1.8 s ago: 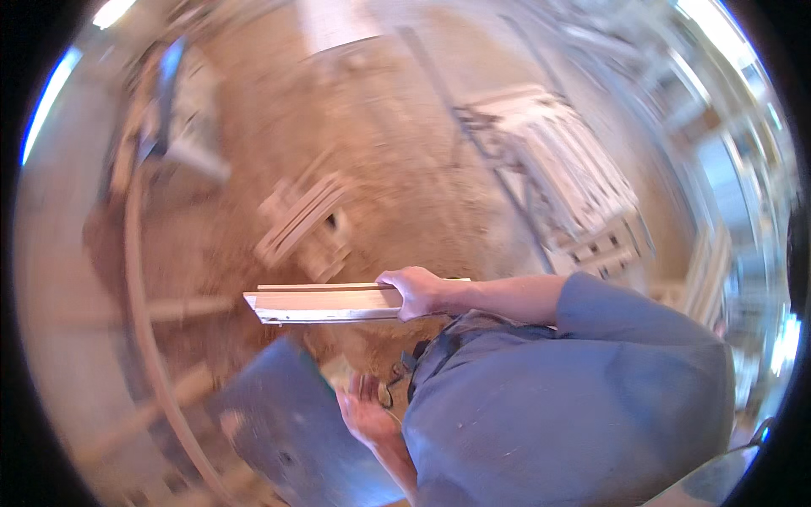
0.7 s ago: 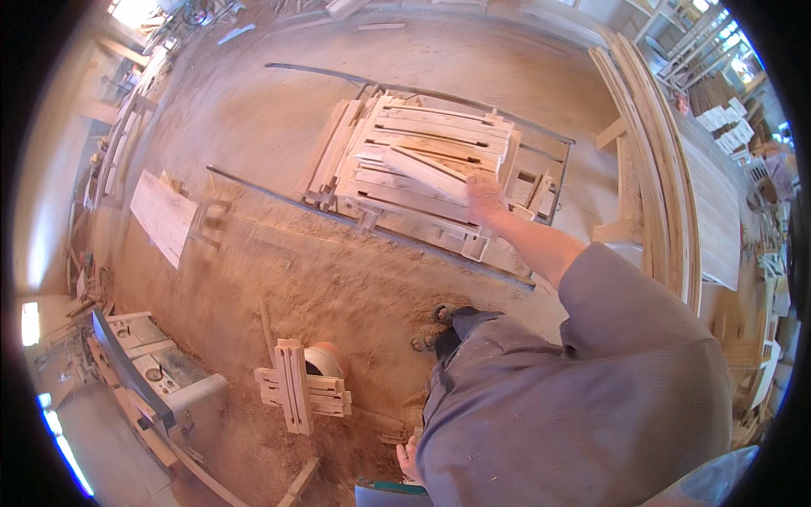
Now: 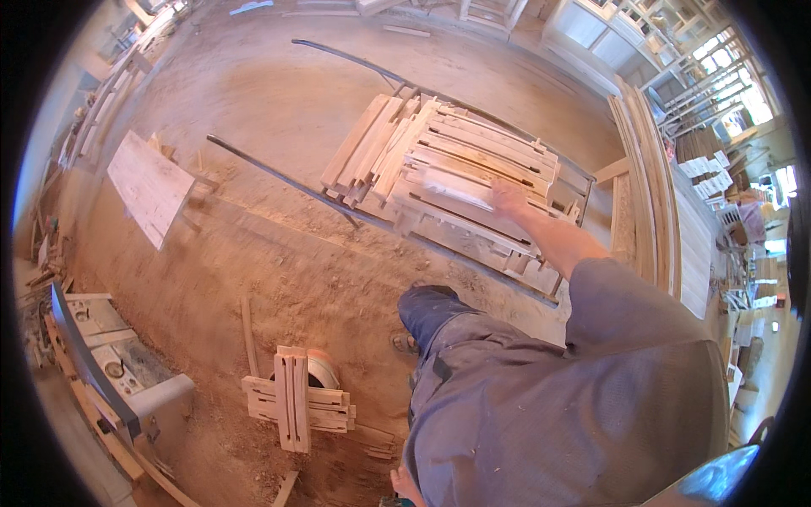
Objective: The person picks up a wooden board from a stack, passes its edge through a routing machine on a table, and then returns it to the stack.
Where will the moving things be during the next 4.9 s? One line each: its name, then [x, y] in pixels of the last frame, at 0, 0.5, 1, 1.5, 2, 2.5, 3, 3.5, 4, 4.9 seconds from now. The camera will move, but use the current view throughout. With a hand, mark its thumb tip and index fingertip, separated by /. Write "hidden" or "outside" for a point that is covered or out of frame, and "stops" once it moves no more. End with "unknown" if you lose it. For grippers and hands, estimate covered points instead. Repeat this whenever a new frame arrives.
slotted wooden board: [475, 196] [438, 156] hidden hidden hidden hidden hidden hidden hidden hidden
slotted wooden board: [298, 399] [298, 399] [298, 399] [298, 399] [298, 399] [298, 399] [322, 405] [392, 465] outside outside
left hand: [397, 470]/[395, 470] [348, 394]/[343, 393] [358, 381]/[345, 380] [388, 432]/[376, 430] [432, 496]/[427, 494] [425, 490]/[429, 488] [450, 488]/[449, 486] outside outside outside
right hand: [496, 206]/[492, 186] [388, 123]/[376, 121] [387, 127]/[383, 125] [362, 269]/[353, 262] [354, 424]/[342, 422] [310, 417]/[298, 416] [320, 416]/[309, 415] [404, 502]/[404, 493] outside outside

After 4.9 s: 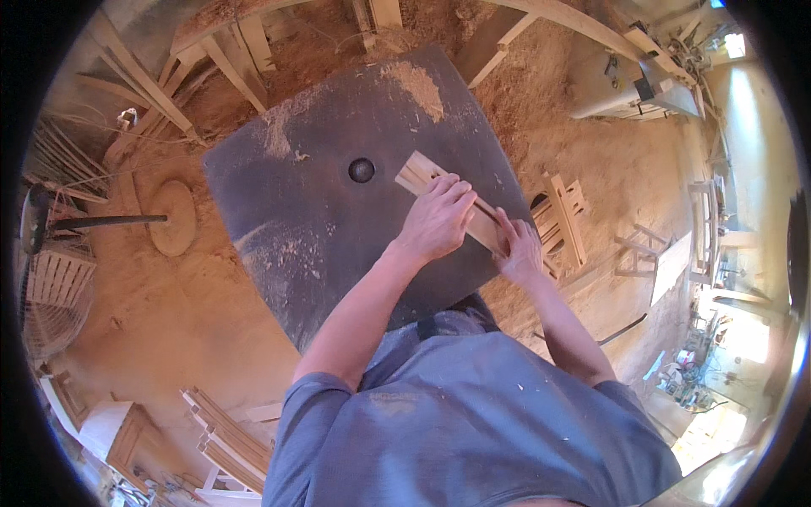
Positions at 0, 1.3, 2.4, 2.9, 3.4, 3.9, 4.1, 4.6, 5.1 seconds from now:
slotted wooden board: [466, 210] [444, 227] [454, 215] [446, 229] [459, 211] [444, 225] [441, 228] [457, 209] [455, 212]
left hand: [472, 213]/[474, 197] [419, 182]/[414, 182] [429, 173]/[420, 177] [428, 186]/[424, 182] [442, 172]/[436, 171] [424, 182]/[418, 181] [423, 187]/[418, 183] [444, 179]/[440, 174] [438, 175]/[432, 173]
right hand: [498, 255]/[498, 209] [461, 243]/[457, 206] [475, 247]/[477, 208] [476, 258]/[475, 218] [482, 245]/[486, 206] [473, 250]/[473, 215] [474, 252]/[472, 217] [488, 250]/[493, 202] [486, 245]/[487, 208]

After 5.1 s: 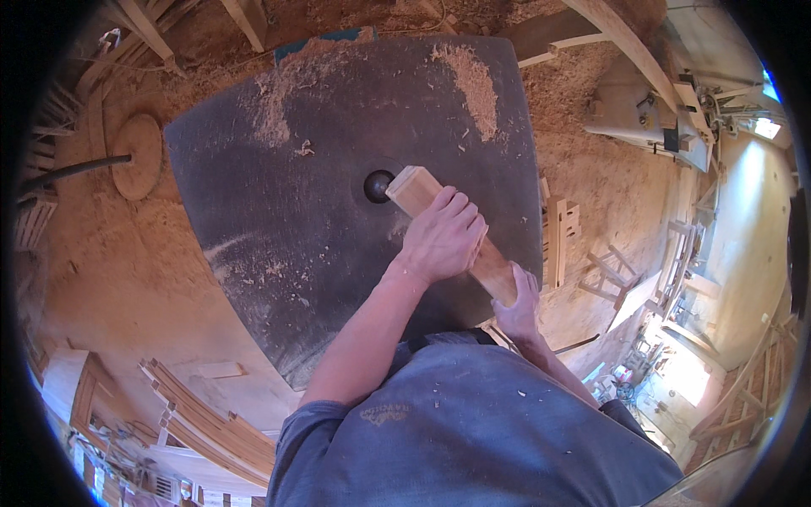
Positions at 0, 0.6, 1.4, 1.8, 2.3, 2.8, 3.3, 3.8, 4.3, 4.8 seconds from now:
slotted wooden board: [466, 240] [445, 273] [484, 258] [472, 239] [408, 201] [256, 229] [459, 263] [485, 259] [476, 241] [473, 221]
left hand: [479, 232]/[473, 228] [441, 271]/[440, 251] [391, 213]/[376, 181] [357, 190]/[325, 160] [238, 154]/[184, 171] [120, 256]/[128, 249] [362, 232]/[332, 231] [402, 202]/[395, 192] [375, 180]/[362, 168] [364, 176]/[348, 160]
right hand: [499, 298]/[511, 262] [500, 318]/[502, 272] [533, 311]/[548, 279] [523, 293]/[545, 256] [470, 236]/[492, 199] [343, 224]/[342, 209] [524, 299]/[537, 262] [530, 311]/[545, 285] [530, 296]/[540, 268] [538, 273]/[544, 244]

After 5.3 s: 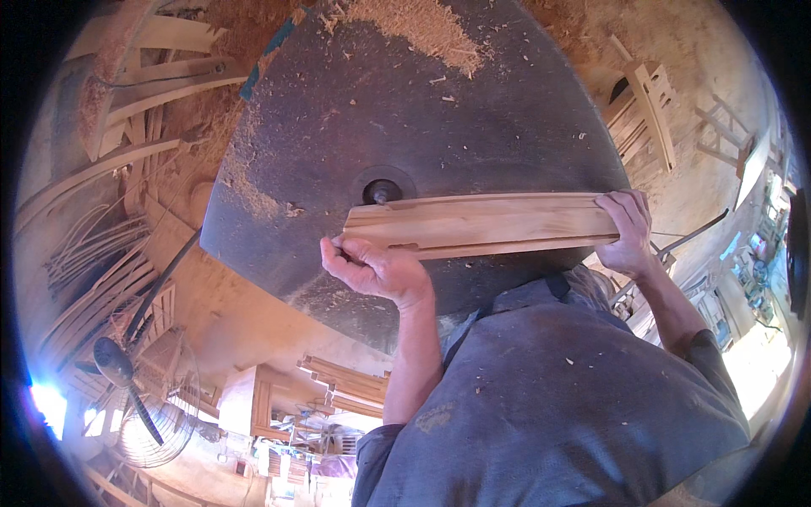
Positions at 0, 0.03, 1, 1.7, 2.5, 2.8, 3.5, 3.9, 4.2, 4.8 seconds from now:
slotted wooden board: [484, 224] [485, 226] [458, 220] [425, 212] [373, 231] [362, 240] [350, 255] [348, 257] [346, 270] [324, 370]
left hand: [343, 244]/[327, 238] [341, 245]/[327, 239] [320, 221]/[301, 227] [280, 228]/[267, 236] [240, 273]/[238, 273] [239, 285]/[241, 282] [241, 303]/[245, 303] [244, 306]/[251, 303] [246, 324]/[250, 319] [244, 464]/[205, 444]
right hand: [604, 232]/[600, 199] [603, 233]/[599, 200] [584, 227]/[576, 191] [544, 221]/[541, 204] [443, 227]/[429, 223] [423, 239]/[407, 232] [395, 255]/[380, 248] [389, 258]/[375, 251] [398, 277]/[383, 272] [501, 298]/[501, 291]

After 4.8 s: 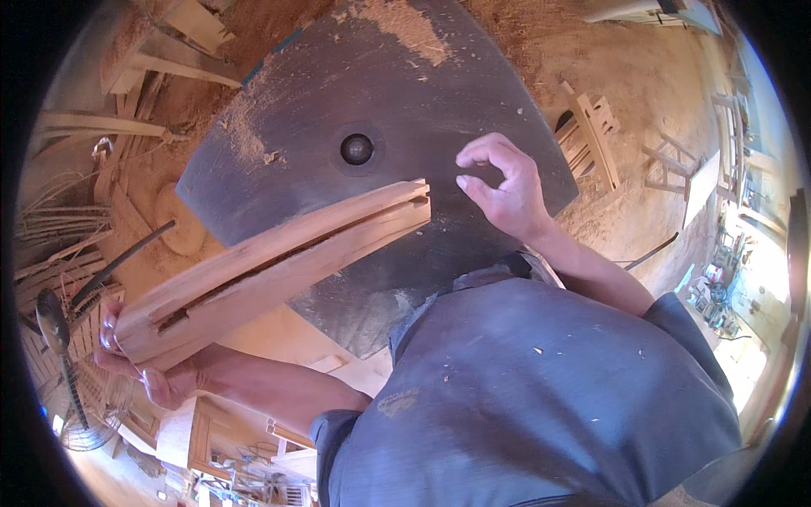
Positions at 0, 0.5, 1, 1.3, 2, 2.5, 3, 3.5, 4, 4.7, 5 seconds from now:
slotted wooden board: [272, 270] [599, 191] [514, 207] [465, 220] [444, 177] [437, 177] [427, 154] [399, 142] [359, 153] [327, 171] [325, 181]
right hand: [462, 181]/[462, 166] [554, 246]/[545, 74] [582, 193]/[577, 179] [550, 239]/[556, 208] [537, 228]/[539, 193] [532, 234]/[534, 205] [527, 201]/[523, 165] [491, 168]/[490, 149] [443, 151]/[434, 137] [398, 155]/[383, 144] [390, 159]/[374, 149]

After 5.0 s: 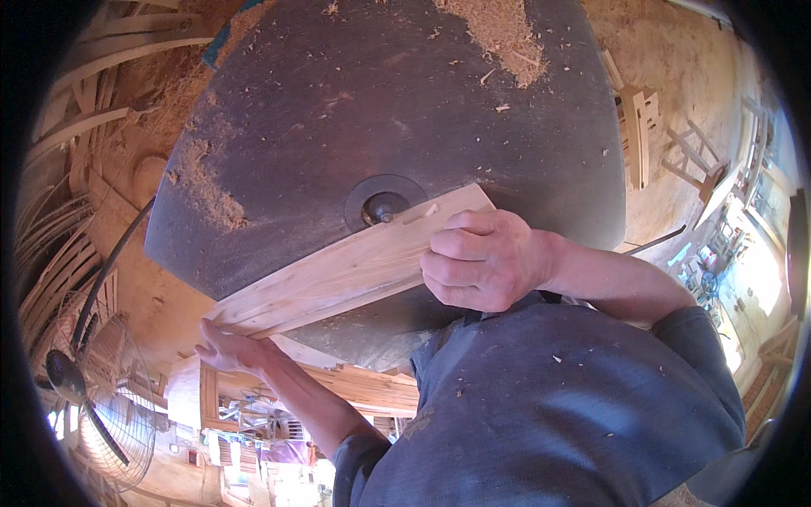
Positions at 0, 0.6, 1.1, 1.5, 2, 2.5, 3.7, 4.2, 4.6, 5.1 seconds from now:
slotted wooden board: [350, 270] [367, 262] [362, 263] [352, 269] [350, 273] [331, 291] [347, 306] [333, 281] [322, 296] [311, 315]
left hand: [202, 317]/[196, 340] [211, 304]/[202, 327] [207, 307]/[198, 334] [208, 317]/[198, 340] [213, 323]/[204, 347] [215, 341]/[219, 349] [226, 345]/[234, 343] [221, 334]/[228, 329] [231, 351]/[239, 349] [232, 413]/[226, 407]
right hand: [453, 283]/[434, 277] [480, 267]/[471, 260] [457, 279]/[448, 270] [444, 285]/[426, 278] [440, 292]/[423, 284] [410, 312]/[393, 305] [423, 328]/[398, 325] [393, 291]/[372, 286] [373, 318]/[356, 312] [463, 353]/[453, 362]

